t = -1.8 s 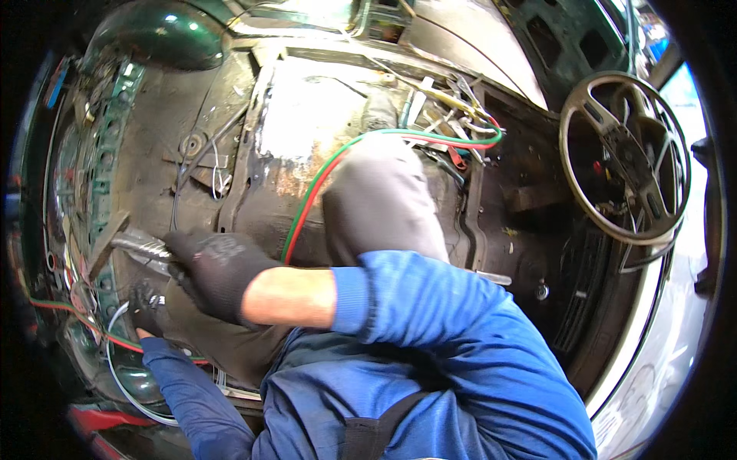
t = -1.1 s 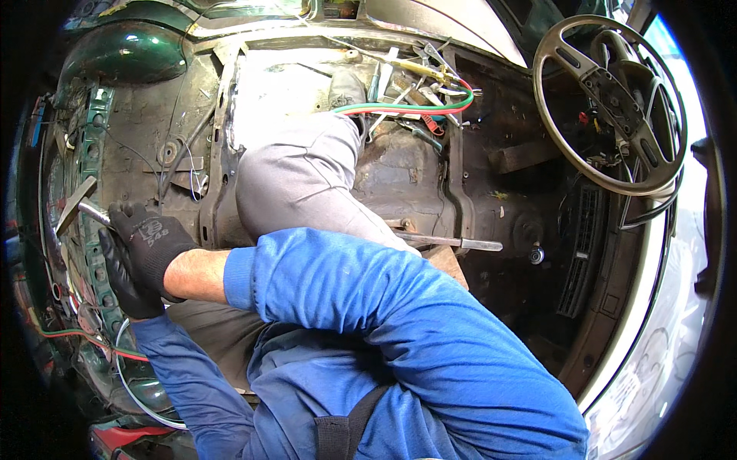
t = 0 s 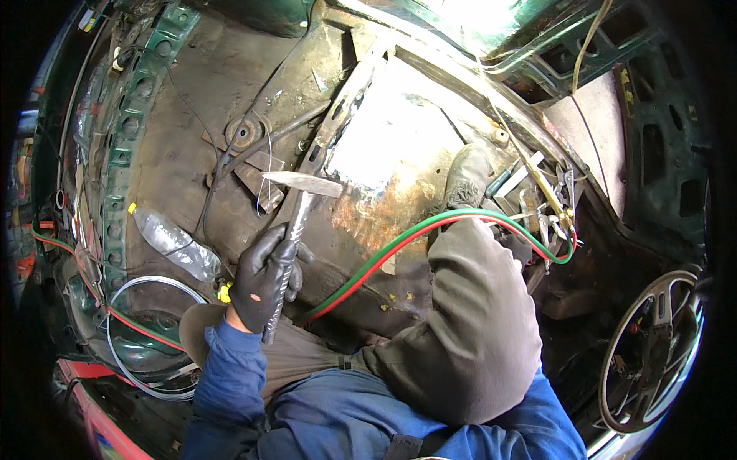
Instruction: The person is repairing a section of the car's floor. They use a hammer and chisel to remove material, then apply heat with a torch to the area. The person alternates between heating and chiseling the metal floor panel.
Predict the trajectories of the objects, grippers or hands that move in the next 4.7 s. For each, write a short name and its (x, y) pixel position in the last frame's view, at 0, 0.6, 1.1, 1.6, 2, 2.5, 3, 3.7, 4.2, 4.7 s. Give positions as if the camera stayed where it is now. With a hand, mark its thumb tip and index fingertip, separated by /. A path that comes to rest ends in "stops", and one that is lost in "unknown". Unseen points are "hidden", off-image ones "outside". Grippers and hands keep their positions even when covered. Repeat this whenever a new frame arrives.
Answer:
metal-handled hammer: (295, 230) (331, 209) (345, 212) (364, 203) (415, 184) (447, 148) (495, 168) (476, 124) (476, 114) (461, 100)
flat steel chisel bar: hidden hidden hidden (534, 285) (530, 207) (423, 180) (356, 94) (438, 112) (431, 78) (418, 62)
left hand: (289, 241)/(302, 232) (327, 226)/(333, 214) (345, 228)/(346, 221) (371, 224)/(367, 183) (442, 225)/(435, 192) (443, 189)/(445, 188) (384, 96)/(387, 100) (426, 110)/(430, 100) (421, 84)/(419, 70) (412, 72)/(408, 61)
right hand: (514, 230)/(511, 235) (522, 244)/(524, 245) (521, 238)/(524, 238) (560, 299)/(560, 297) (578, 226)/(570, 222) (456, 152)/(442, 171) (505, 137)/(499, 143) (484, 147)/(476, 149) (480, 140)/(473, 145) (469, 122)/(460, 129)

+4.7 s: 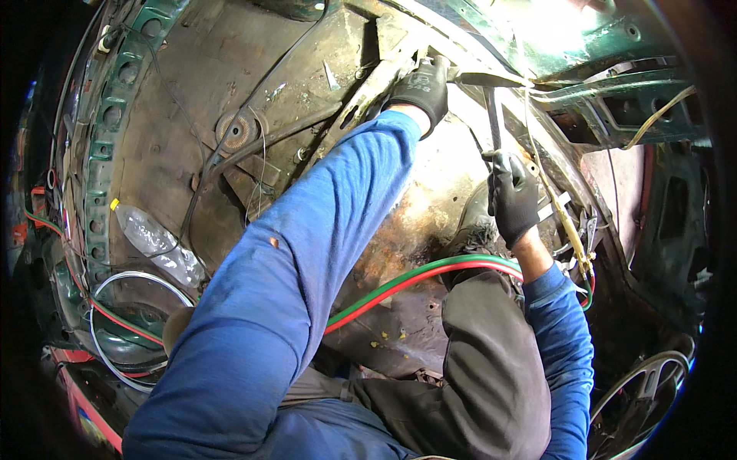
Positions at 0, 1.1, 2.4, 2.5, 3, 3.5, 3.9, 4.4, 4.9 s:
metal-handled hammer: (497, 132) (516, 160) (524, 123) (537, 136) (497, 132) (500, 102) (526, 79) (497, 92) (462, 89)
flat steel chisel bar: (447, 69) (410, 65) (428, 51) (434, 53) (404, 42) (409, 50) (409, 53) (405, 50) (399, 57)
left hand: (438, 81)/(435, 67) (413, 74)/(409, 67) (432, 73)/(420, 50) (436, 77)/(428, 53) (412, 51)/(406, 29) (417, 64)/(411, 45) (415, 69)/(403, 43) (413, 61)/(408, 41) (409, 66)/(403, 49)
right hand: (500, 157)/(487, 161) (510, 191)/(500, 194) (508, 150)/(500, 155) (516, 157)/(504, 156) (492, 161)/(487, 163) (496, 139)/(492, 111) (505, 138)/(516, 92) (492, 133)/(496, 100) (471, 122)/(474, 100)

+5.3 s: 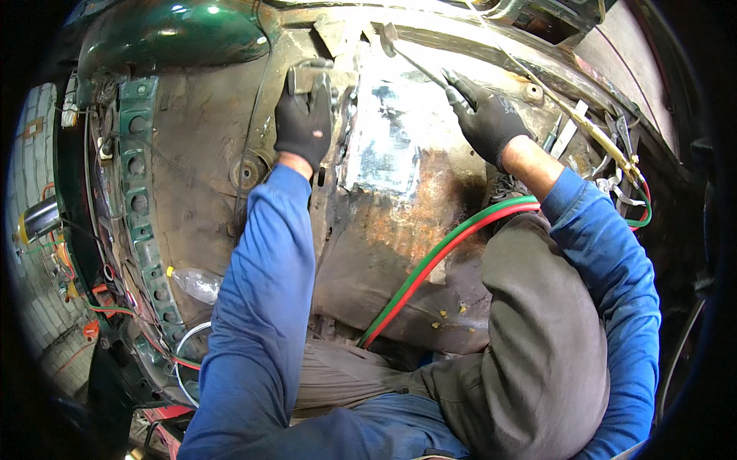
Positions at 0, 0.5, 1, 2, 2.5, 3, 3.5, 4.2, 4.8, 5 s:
metal-handled hammer: (426, 71) (394, 66) (403, 69) (437, 93) (426, 63) (398, 54) (447, 77) (485, 134) (493, 139) (502, 146)
flat steel chisel bar: (316, 79) (340, 169) (339, 159) (314, 88) (346, 54) (342, 47) (337, 53) (361, 210) (219, 240) (230, 247)
left hand: (322, 80)/(328, 75) (341, 170)/(343, 156) (342, 162)/(344, 146) (312, 86)/(311, 73) (356, 57)/(346, 46) (357, 50)/(346, 38) (345, 63)/(339, 55) (355, 206)/(361, 196) (221, 256)/(214, 243) (238, 264)/(224, 249)
right hand: (448, 94)/(446, 76) (424, 87)/(417, 71) (427, 85)/(425, 72) (454, 111)/(452, 95) (453, 92)/(450, 69) (436, 86)/(420, 49) (475, 106)/(471, 83) (504, 154)/(510, 129) (514, 152)/(521, 133) (537, 145)/(546, 124)

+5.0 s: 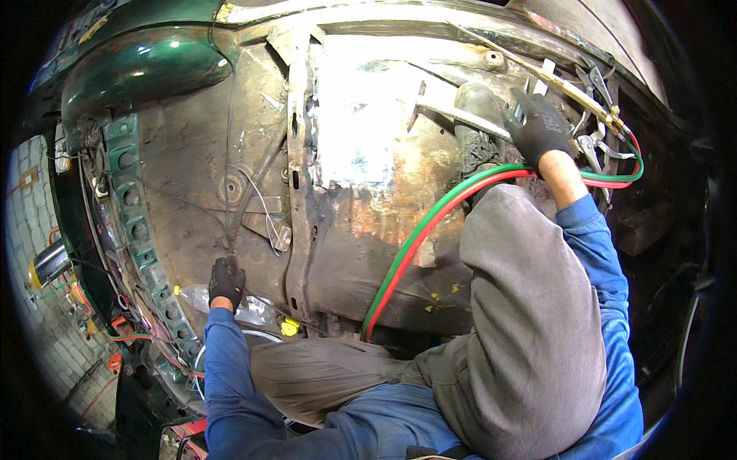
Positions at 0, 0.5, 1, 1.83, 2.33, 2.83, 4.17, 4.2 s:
flat steel chisel bar: (228, 258) (226, 268) (240, 277) stops
brass gas torch with hoses: (579, 99) (579, 99) (574, 92) (623, 107) (194, 418) (232, 383) outside outside
left hand: (239, 273)/(225, 261) (230, 281)/(215, 266) (237, 313)/(232, 306) (237, 358)/(232, 326) (202, 408)/(207, 375) (234, 376)/(264, 351) (321, 364)/(319, 358) (321, 365)/(319, 359)
right hand: (508, 112)/(514, 89) (585, 106)/(596, 85) (603, 120)/(617, 94) unknown

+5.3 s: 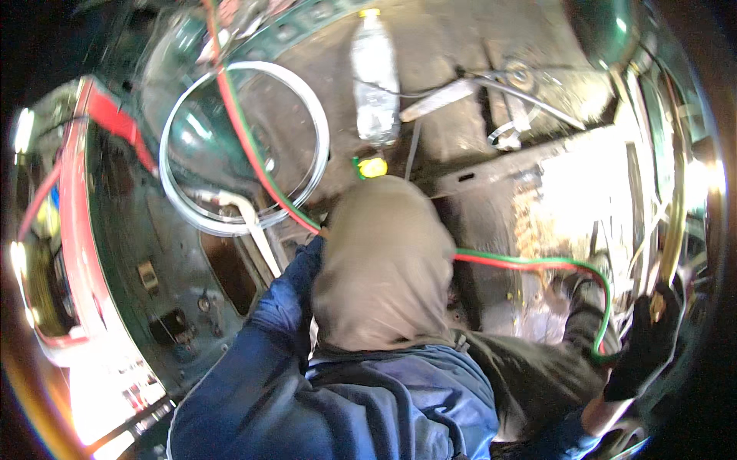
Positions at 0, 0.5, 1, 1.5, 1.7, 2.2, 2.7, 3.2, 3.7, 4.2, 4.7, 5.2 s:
brass gas torch with hoses: (673, 236) (656, 197) (626, 207) (633, 231) (626, 237) (613, 245) (618, 245) (612, 253) (633, 254) (619, 212) (607, 222) (637, 216)
green lighter: (357, 168) (357, 168) (353, 171) (269, 112) (293, 18) (474, 24) (487, 54) (480, 40) (593, 190) hidden hidden hidden
left hand: (341, 213)/(343, 201) (342, 182)/(335, 165) (357, 177)/(350, 161) (252, 109)/(263, 97) (272, 15)/(290, 1) (448, 17)/(456, 4) (463, 25)/(478, 24) outside/(471, 28) (553, 97)/(559, 129) (611, 213)/(599, 217) (616, 242)/(596, 241) (609, 286)/(613, 260)
right hand: (650, 304)/(663, 286) (641, 268)/(656, 246) (602, 287)/(622, 265) (593, 304)/(618, 280) (582, 307)/(606, 284) (579, 330)/(607, 304) (581, 342)/(609, 308) (580, 356)/(604, 314) (584, 336)/(611, 305) (605, 303)/(614, 258) (594, 292)/(587, 270) (614, 311)/(620, 288)

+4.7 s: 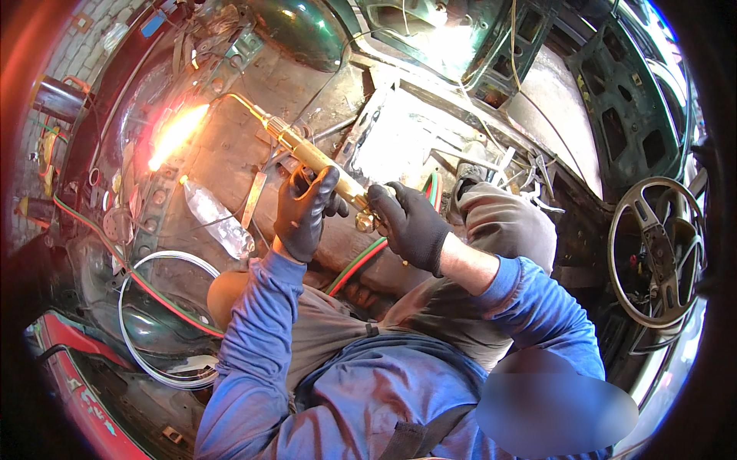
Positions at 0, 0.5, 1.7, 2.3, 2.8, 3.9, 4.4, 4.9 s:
brass gas torch with hoses: (322, 167) (330, 141) (354, 125) (352, 125) (353, 125) (350, 127) (357, 126) (361, 127)
left hand: (331, 168)/(331, 181) (356, 188)/(347, 175) (407, 211)/(403, 165) stops
right hand: (370, 200)/(370, 195) (385, 191)/(384, 177) (426, 194)/(426, 158) (424, 185)/(418, 166) (427, 197)/(422, 159) (424, 166)/(418, 169) (429, 195)/(432, 161) (426, 200)/(432, 162)

